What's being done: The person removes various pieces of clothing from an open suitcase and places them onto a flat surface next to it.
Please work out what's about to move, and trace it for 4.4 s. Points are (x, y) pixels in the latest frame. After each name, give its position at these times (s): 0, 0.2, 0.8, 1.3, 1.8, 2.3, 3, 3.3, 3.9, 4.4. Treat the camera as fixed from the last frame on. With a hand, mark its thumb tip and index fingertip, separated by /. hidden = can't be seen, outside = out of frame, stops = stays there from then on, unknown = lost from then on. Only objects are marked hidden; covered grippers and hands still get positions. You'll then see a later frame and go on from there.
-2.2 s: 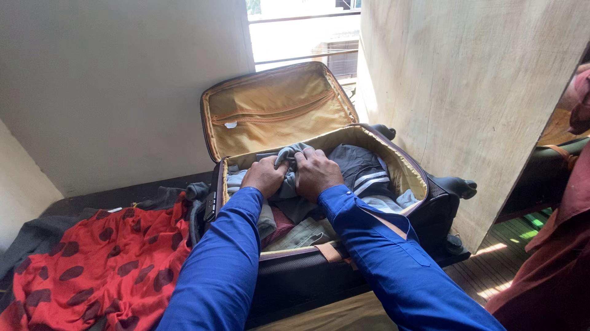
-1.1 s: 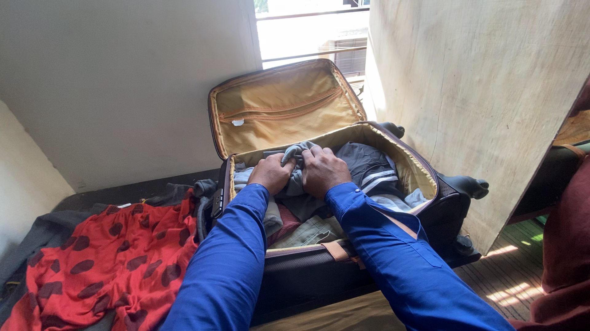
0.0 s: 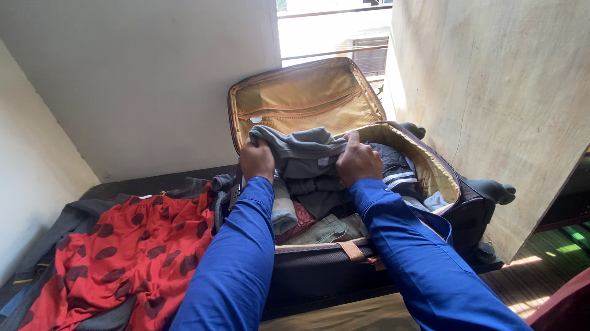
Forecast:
grey shirt: (307, 161) (310, 162) (308, 166) (309, 167) (307, 167) (307, 167) (308, 168) (310, 142) (287, 129) (284, 83)
left hand: (259, 135)/(260, 142) (264, 134)/(268, 146) (271, 135)/(275, 150) (272, 136)/(277, 150) (275, 137)/(279, 149) (276, 138)/(280, 150) (276, 137)/(279, 150) (264, 127)/(256, 132) (180, 92)/(184, 91) (201, 50)/(186, 44)
right hand: (346, 149)/(347, 137) (345, 149)/(345, 137) (339, 151)/(344, 143) (338, 152)/(343, 143) (336, 153)/(342, 143) (336, 154)/(342, 143) (342, 150)/(347, 142) (372, 120)/(371, 119) (396, 95)/(381, 84) (410, 49)/(399, 48)

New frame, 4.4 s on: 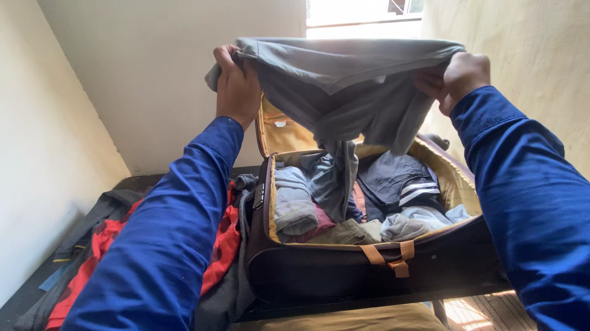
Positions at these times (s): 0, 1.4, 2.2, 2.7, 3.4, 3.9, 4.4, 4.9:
grey shirt: (339, 92) (156, 84) (138, 219) (174, 261) (162, 276) stops
black jacket with white stripes: (396, 182) (396, 182) (396, 182) (396, 182) (396, 182) (398, 189) (399, 184) (410, 171)
left hand: (249, 59)/(235, 53) (64, 27)/outside (127, 155)/(71, 137) (180, 200)/(156, 198) (317, 157)/(295, 152) (369, 193)/(353, 172) (363, 194)/(349, 177) (362, 193)/(348, 177)
right hand: (449, 64)/(437, 64) (270, 33)/outside (192, 147)/(206, 92) (224, 199)/(235, 180) (316, 169)/(325, 158) (399, 173)/(411, 164) (382, 194)/(402, 162) (408, 160)/(411, 147)

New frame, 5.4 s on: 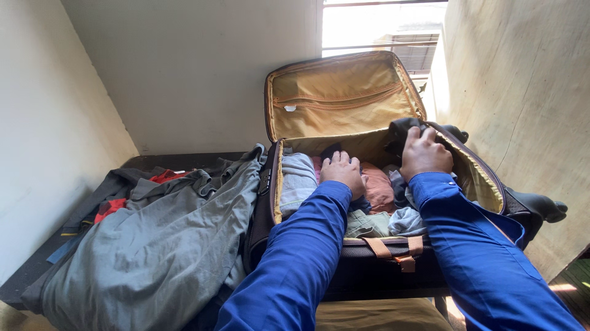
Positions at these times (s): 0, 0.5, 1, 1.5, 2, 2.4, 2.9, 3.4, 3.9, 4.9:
black jacket with white stripes: (406, 147) (381, 146) (357, 150) (361, 167) (366, 164) (363, 165) (355, 155) (363, 158) (361, 158) (366, 155)
left hand: (366, 177)/(352, 162) (368, 141)/(353, 124) (331, 123)/(339, 120) (340, 129)/(351, 136) (326, 122)/(321, 114) (321, 162)/(329, 126) (298, 125)/(292, 108) (329, 143)/(322, 117) (326, 143)/(335, 119) (342, 151)/(327, 118)
right hand: (409, 161)/(420, 134) (404, 127)/(416, 106) (396, 131)/(410, 111) (382, 144)/(375, 127) (406, 145)/(413, 132) (386, 141)/(397, 124) (400, 103)/(400, 94) (385, 138)/(383, 127) (402, 113)/(390, 119) (405, 118)/(399, 127)

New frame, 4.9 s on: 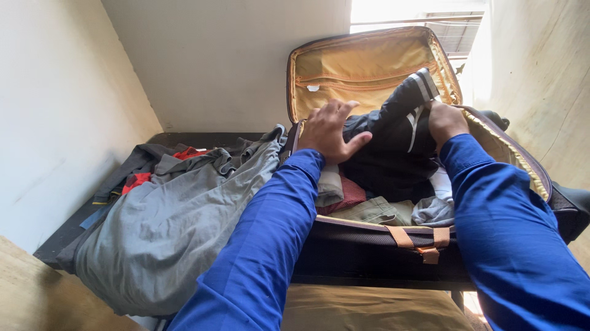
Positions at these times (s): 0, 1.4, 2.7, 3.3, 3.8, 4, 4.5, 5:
black jacket with white stripes: (392, 143) (383, 141) (383, 134) (396, 131) (392, 130) (394, 132) (401, 128) (381, 124)
left hand: (368, 135)/(354, 100) (336, 116)/(335, 97) (379, 152)/(366, 136) (382, 156)/(377, 127) (363, 145)/(368, 142) (371, 139)/(360, 141) (357, 145)/(352, 123) (293, 99)/(295, 96)
right hand: (439, 103)/(431, 113) (425, 97)/(417, 107) (414, 107)/(402, 101) (435, 101)/(444, 87) (439, 99)/(449, 88) (444, 101)/(458, 88) (460, 103)/(492, 78) (455, 97)/(500, 69)

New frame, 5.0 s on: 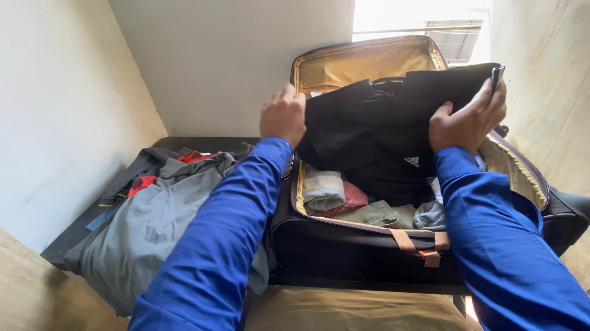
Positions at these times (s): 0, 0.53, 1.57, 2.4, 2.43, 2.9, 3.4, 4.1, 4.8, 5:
black jacket with white stripes: (380, 133) (362, 112) (258, 44) (136, 79) (129, 81) (5, 107) (134, 112) (186, 213) (164, 218) (164, 218)
left hand: (295, 109)/(297, 106) (262, 41)/(258, 27) (157, 21)/outside outside outside unknown
right hand: (451, 108)/(495, 82) (443, 60)/outside outside (171, 34)/outside (162, 38)/outside (62, 71)/outside (177, 47)/outside (252, 169)/(266, 154) (326, 142)/(342, 139) (358, 144)/(373, 138)

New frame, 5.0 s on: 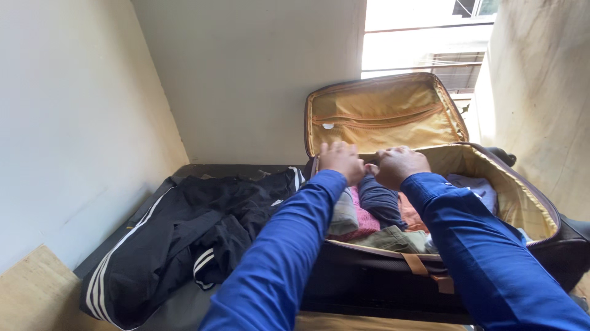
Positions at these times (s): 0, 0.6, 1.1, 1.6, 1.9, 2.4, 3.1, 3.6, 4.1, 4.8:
navy blue garment: (380, 200) (395, 189) (386, 177) (388, 171) (390, 179) (383, 176) (388, 171) (383, 171) (389, 166) (377, 169)
left hand: (359, 162)/(349, 148) (404, 207)/(393, 170) (377, 168)/(372, 152) (373, 166)/(371, 142) (378, 160)/(379, 144) (354, 162)/(342, 132) (371, 163)/(364, 144) (358, 136)/(359, 140) (361, 161)/(359, 130) (351, 137)/(357, 136)
right hand: (367, 166)/(382, 161) (408, 191)/(413, 184) (412, 169)/(412, 168) (395, 168)/(404, 164) (390, 171)/(402, 162) (396, 166)/(414, 140) (428, 138)/(416, 143) (399, 168)/(404, 137) (417, 140)/(430, 130) (387, 174)/(394, 127)

